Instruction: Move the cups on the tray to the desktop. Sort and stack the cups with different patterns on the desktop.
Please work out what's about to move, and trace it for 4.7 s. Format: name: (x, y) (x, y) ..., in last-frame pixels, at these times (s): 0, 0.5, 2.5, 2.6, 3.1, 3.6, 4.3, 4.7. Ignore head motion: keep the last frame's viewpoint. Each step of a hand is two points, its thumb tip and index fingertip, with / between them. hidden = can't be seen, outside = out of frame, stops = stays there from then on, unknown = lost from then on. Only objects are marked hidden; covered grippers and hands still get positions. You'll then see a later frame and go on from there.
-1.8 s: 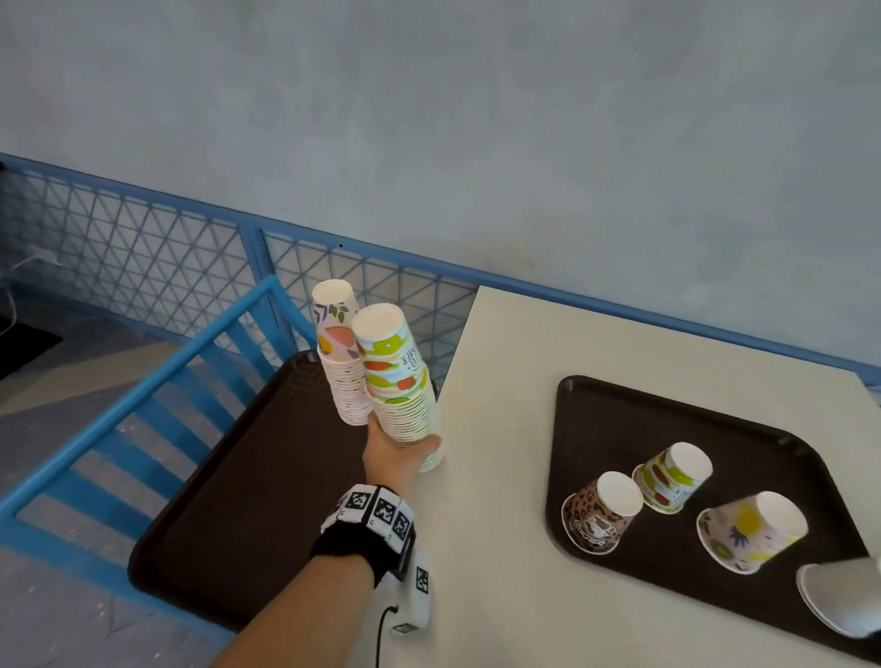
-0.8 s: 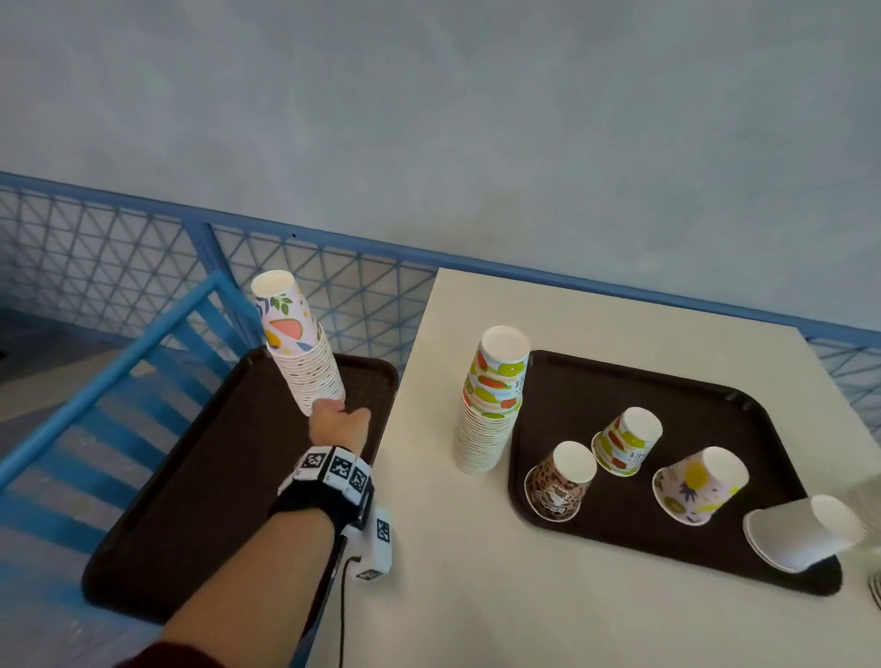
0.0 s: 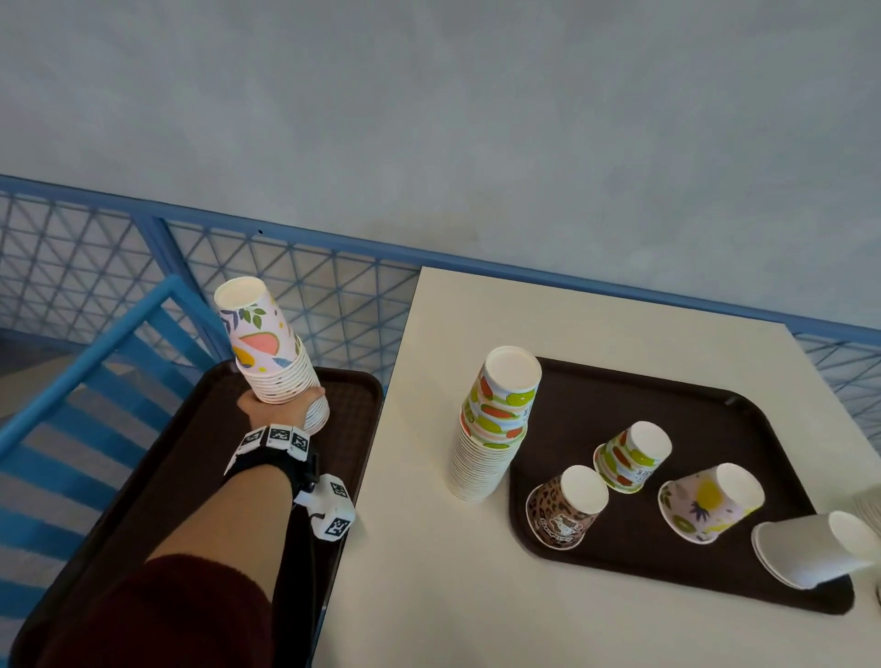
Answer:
stack of leopard-print paper cups: hidden hidden hidden hidden hidden hidden (664, 583) (633, 531)

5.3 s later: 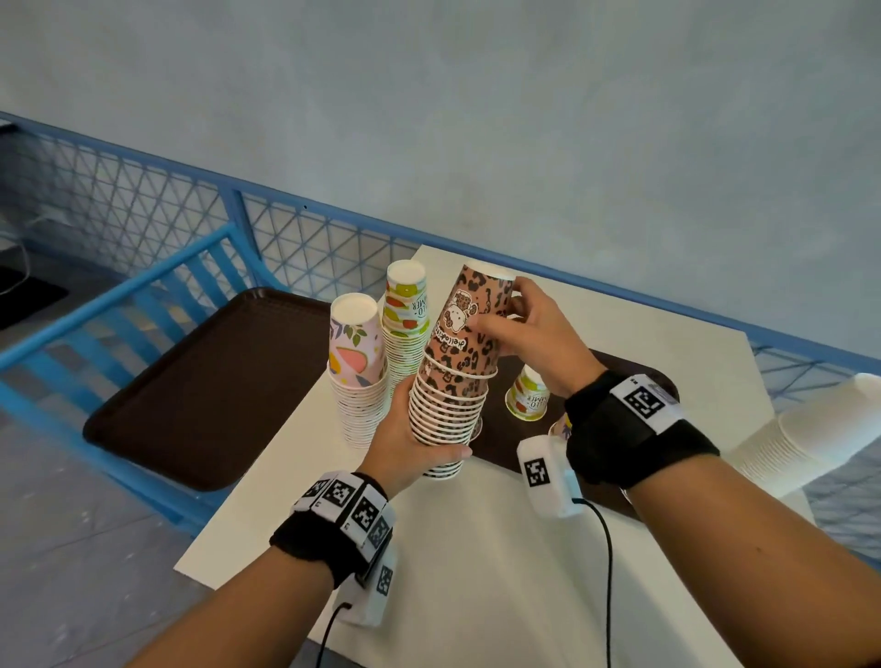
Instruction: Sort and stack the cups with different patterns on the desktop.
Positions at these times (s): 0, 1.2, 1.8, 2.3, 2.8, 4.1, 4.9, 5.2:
stack of leopard-print paper cups: (456, 373) (411, 399) (419, 381) (444, 376) (414, 406) (443, 384) (404, 402) (415, 386)
left hand: (471, 457)/(431, 376) (433, 467)/(395, 387) (444, 446)/(403, 369) (457, 460)/(423, 383) (440, 466)/(400, 388) (460, 460)/(415, 382) (427, 450)/(388, 390) (438, 434)/(405, 377)
right hand: (468, 320)/(486, 287) (463, 332)/(493, 313) (472, 300)/(488, 276) (440, 342)/(455, 303) (486, 300)/(524, 275) (439, 350)/(463, 311) (452, 381)/(492, 319) (471, 315)/(481, 290)

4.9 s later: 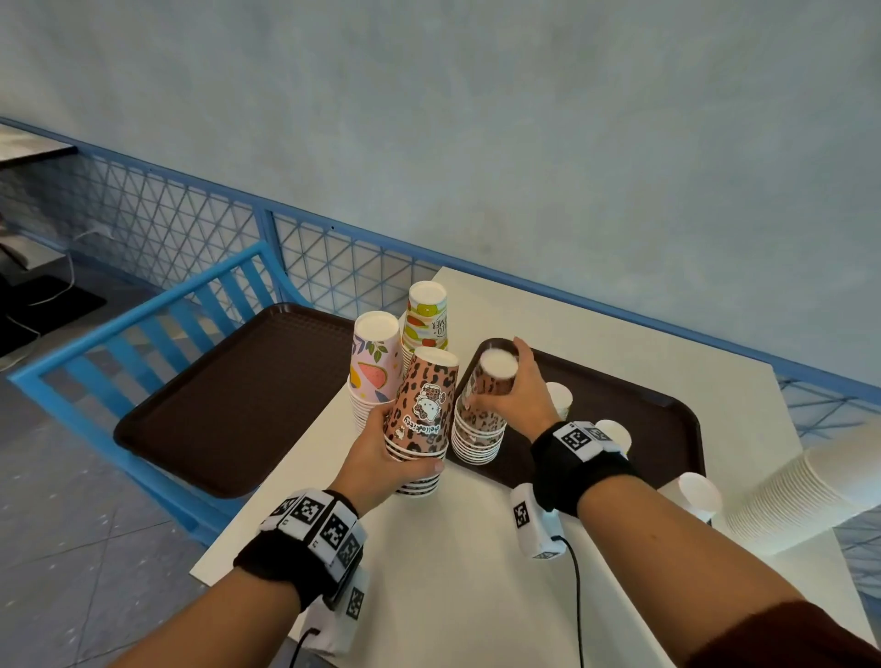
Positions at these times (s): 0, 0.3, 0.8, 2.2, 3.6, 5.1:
stack of leopard-print paper cups: (421, 419) (432, 404) (471, 393) (453, 393) (439, 399) hidden
left hand: (441, 468)/(406, 407) (453, 452)/(422, 395) (479, 467)/(444, 399) (469, 440)/(443, 389) (460, 441)/(436, 394) unknown
right hand: (468, 400)/(510, 341) (490, 336)/(500, 313) (463, 358)/(489, 327) (448, 380)/(480, 334) (496, 337)/(531, 301) unknown

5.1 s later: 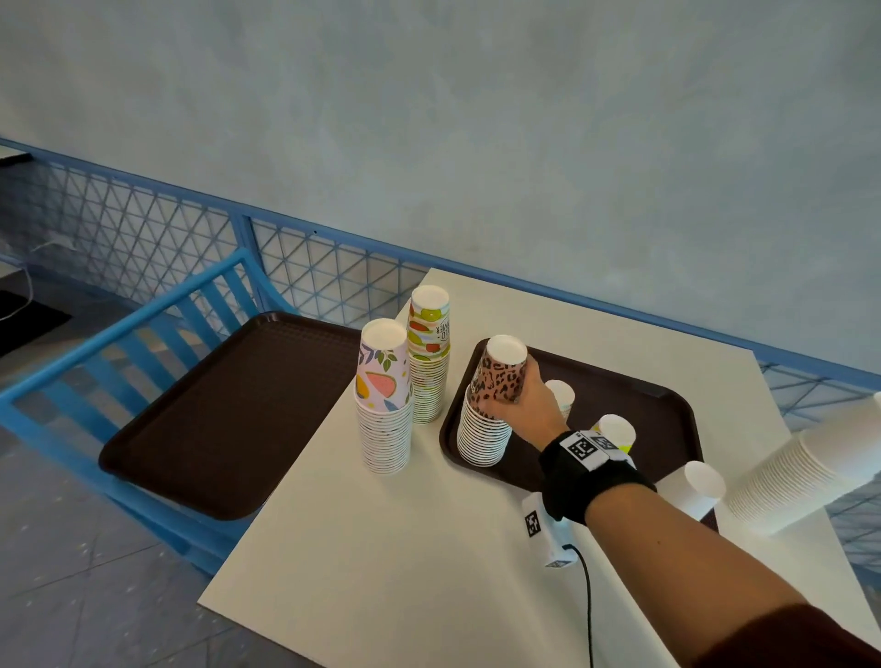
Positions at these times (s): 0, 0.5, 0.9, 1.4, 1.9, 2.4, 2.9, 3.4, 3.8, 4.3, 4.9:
stack of pink fruit-patterned paper cups: (384, 395) (384, 395) hidden hidden hidden (578, 388) (561, 391) (505, 408) (500, 398) (498, 396) (526, 402)

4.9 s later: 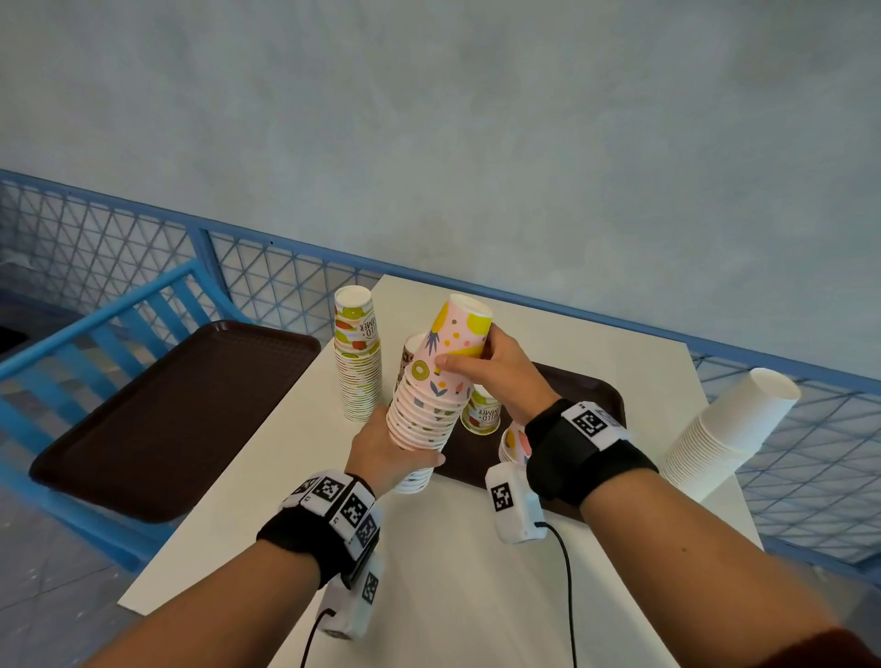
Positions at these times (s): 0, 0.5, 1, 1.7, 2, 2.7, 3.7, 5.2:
stack of pink fruit-patterned paper cups: (435, 388) (423, 404) (424, 397) (438, 401) (442, 406) (430, 414) (449, 409) (450, 408)
left hand: (442, 456)/(407, 411) (436, 461)/(397, 416) (434, 453)/(398, 409) (450, 461)/(415, 413) (454, 468)/(417, 413) (442, 465)/(407, 417) (457, 470)/(423, 416) (466, 458)/(431, 414)
right hand: (437, 359)/(451, 328) (508, 284)/(522, 266) (532, 385)/(569, 358) (474, 347)/(499, 312) (444, 381)/(467, 343) (548, 343)/(589, 320) (448, 387)/(471, 353) (457, 389)/(502, 342)

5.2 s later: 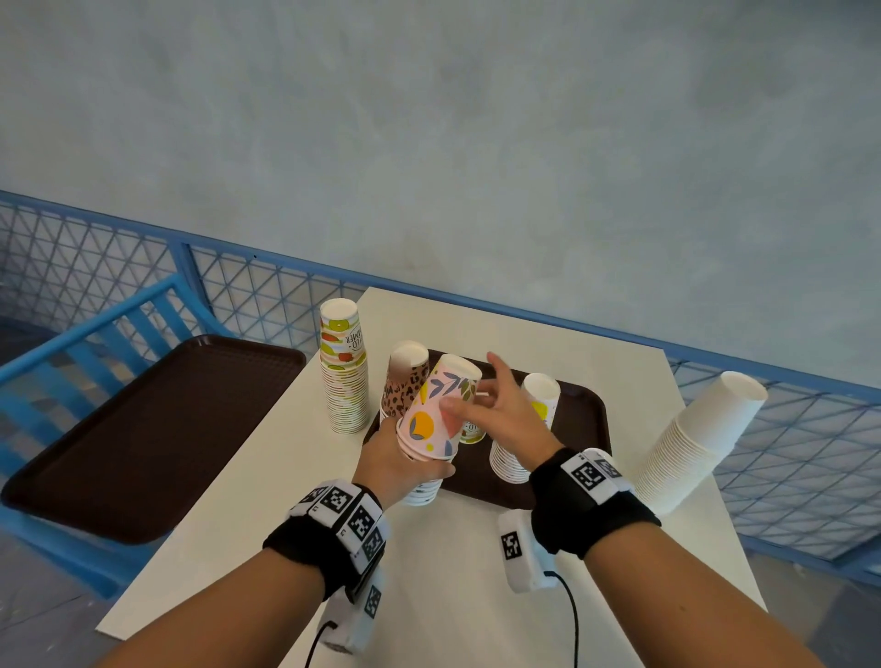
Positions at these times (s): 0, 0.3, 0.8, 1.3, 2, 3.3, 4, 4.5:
left hand: (452, 467)/(418, 424) (454, 483)/(428, 424) (448, 480)/(416, 437) (446, 473)/(414, 432) (454, 485)/(431, 427) (453, 469)/(429, 431) (449, 481)/(427, 428) (451, 473)/(426, 423)
right hand: (443, 399)/(485, 351) (447, 398)/(460, 371) (542, 315)/(576, 293) (522, 388)/(570, 349) (439, 405)/(471, 374) (459, 396)/(506, 341) (508, 338)/(561, 304) (530, 360)/(577, 310)

